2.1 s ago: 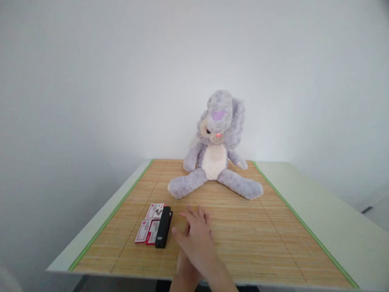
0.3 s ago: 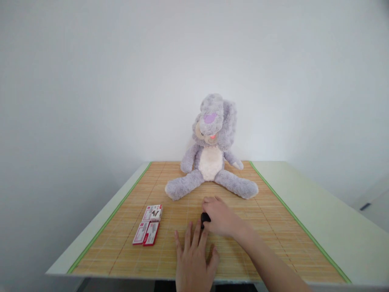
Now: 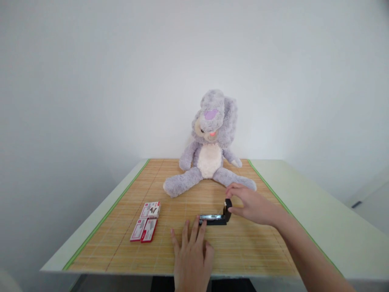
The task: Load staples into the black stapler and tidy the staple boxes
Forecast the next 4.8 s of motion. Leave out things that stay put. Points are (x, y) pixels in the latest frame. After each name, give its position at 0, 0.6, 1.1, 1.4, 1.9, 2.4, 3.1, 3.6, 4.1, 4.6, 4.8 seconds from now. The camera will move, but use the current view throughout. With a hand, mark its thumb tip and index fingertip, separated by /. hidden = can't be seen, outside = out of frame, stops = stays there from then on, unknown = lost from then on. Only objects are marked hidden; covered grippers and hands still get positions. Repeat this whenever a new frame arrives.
red and white staple box: (149, 230) (149, 230) (149, 230) (149, 230) (152, 229) (187, 238) (217, 238) (216, 239) (210, 239) (205, 240) (211, 239)
left hand: (203, 243)/(208, 220) (201, 242)/(207, 220) (201, 241)/(205, 222) (192, 240)/(197, 222) (154, 241)/(153, 228) (179, 249)/(186, 237) (211, 250)/(216, 230) (209, 249)/(210, 236) (208, 249)/(207, 235) stops
right hand: (232, 208)/(228, 201) (252, 223)/(247, 216) (250, 228)/(250, 206) (250, 227)/(249, 207) (251, 227)/(249, 208) (261, 232)/(256, 227) (233, 236)/(228, 243) (228, 246)/(222, 234) (216, 239)/(212, 239) (214, 235)/(211, 237) (222, 232)/(219, 234)

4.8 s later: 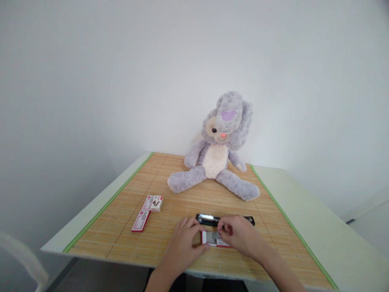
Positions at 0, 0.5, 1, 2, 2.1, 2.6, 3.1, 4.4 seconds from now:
black stapler: (214, 221) (214, 221) (214, 221) (225, 219) (221, 221) (218, 224) (222, 223) (229, 223)
left hand: (208, 248)/(208, 235) (208, 249)/(207, 235) (214, 251)/(213, 235) (202, 227)/(203, 217) stops
right hand: (224, 233)/(221, 235) (232, 243)/(229, 233) (225, 250)/(222, 241) (215, 240)/(210, 238) (215, 233)/(211, 232) (216, 222)/(213, 222) (220, 227)/(218, 220) (253, 225)/(246, 214)

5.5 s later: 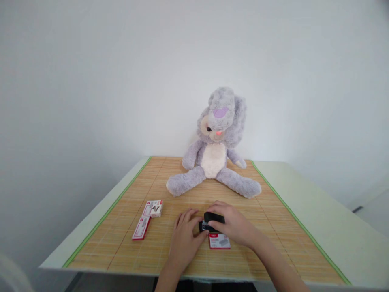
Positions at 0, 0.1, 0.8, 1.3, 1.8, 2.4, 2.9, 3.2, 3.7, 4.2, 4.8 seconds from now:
black stapler: (213, 221) (211, 223) (223, 218) (232, 216) (234, 219) (229, 225) stops
red and white staple box: (219, 241) (219, 241) (219, 241) (216, 245) (208, 241) (218, 234) (222, 236) (222, 236) (222, 237) (223, 237) (226, 241)
left hand: (207, 232)/(206, 221) (207, 231)/(207, 220) (206, 231)/(205, 216) (216, 258)/(224, 230) (214, 261)/(209, 230) (222, 251)/(218, 224) (226, 254)/(222, 227) (226, 255)/(222, 228) (226, 254)/(223, 228) (227, 257)/(219, 221) (147, 219)/(136, 213)
right hand: (212, 224)/(206, 219) (209, 226)/(204, 220) (232, 224)/(231, 219) (242, 228)/(246, 228) (239, 235)/(246, 234) (230, 249)/(239, 242) (234, 249)/(237, 245) (234, 250)/(239, 246) (233, 251)/(240, 247) (235, 254)/(242, 249) (236, 254)/(239, 248)

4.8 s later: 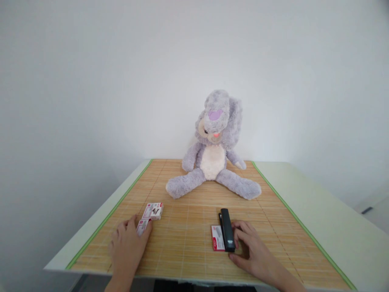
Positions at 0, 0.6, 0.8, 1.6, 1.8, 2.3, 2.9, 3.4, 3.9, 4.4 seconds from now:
pink-bordered white staple box: (148, 211) (165, 210) (205, 227) (217, 235) (218, 235) (219, 236) (219, 236) (219, 235) (219, 235) hidden
pink-bordered white staple box: (142, 226) (142, 226) (142, 226) (142, 226) (142, 226) (142, 226) (142, 226) (140, 229) (198, 234) (217, 235)
left hand: (147, 221)/(136, 215) (168, 219)/(160, 215) (205, 237)/(200, 222) (221, 250)/(220, 235) (222, 251)/(220, 231) (217, 251)/(219, 240) (219, 252)/(219, 241) (149, 230)/(134, 226) (200, 239)/(194, 231) (220, 240)/(212, 230)

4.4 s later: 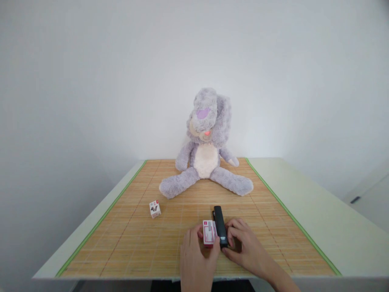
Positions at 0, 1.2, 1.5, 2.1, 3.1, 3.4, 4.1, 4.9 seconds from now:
pink-bordered white staple box: (209, 233) (212, 233) (212, 232) (212, 233) (212, 233) (212, 233) (212, 233) (219, 232)
small white box with picture: (154, 208) (154, 208) (154, 208) (157, 208) (206, 211) (210, 214) (209, 214) (214, 214)
left hand: (213, 238)/(205, 228) (214, 246)/(210, 229) (216, 248)/(210, 229) (153, 205)/(152, 207) (204, 211)/(203, 206) (207, 212)/(207, 206) (196, 220)/(196, 212) (225, 235)/(208, 217)
right hand: (227, 250)/(234, 248) (227, 249)/(229, 243) (228, 248)/(229, 242) (223, 253)/(227, 237) (217, 254)/(229, 246) (217, 254)/(228, 245) (221, 253)/(225, 234) (230, 246)/(236, 246)

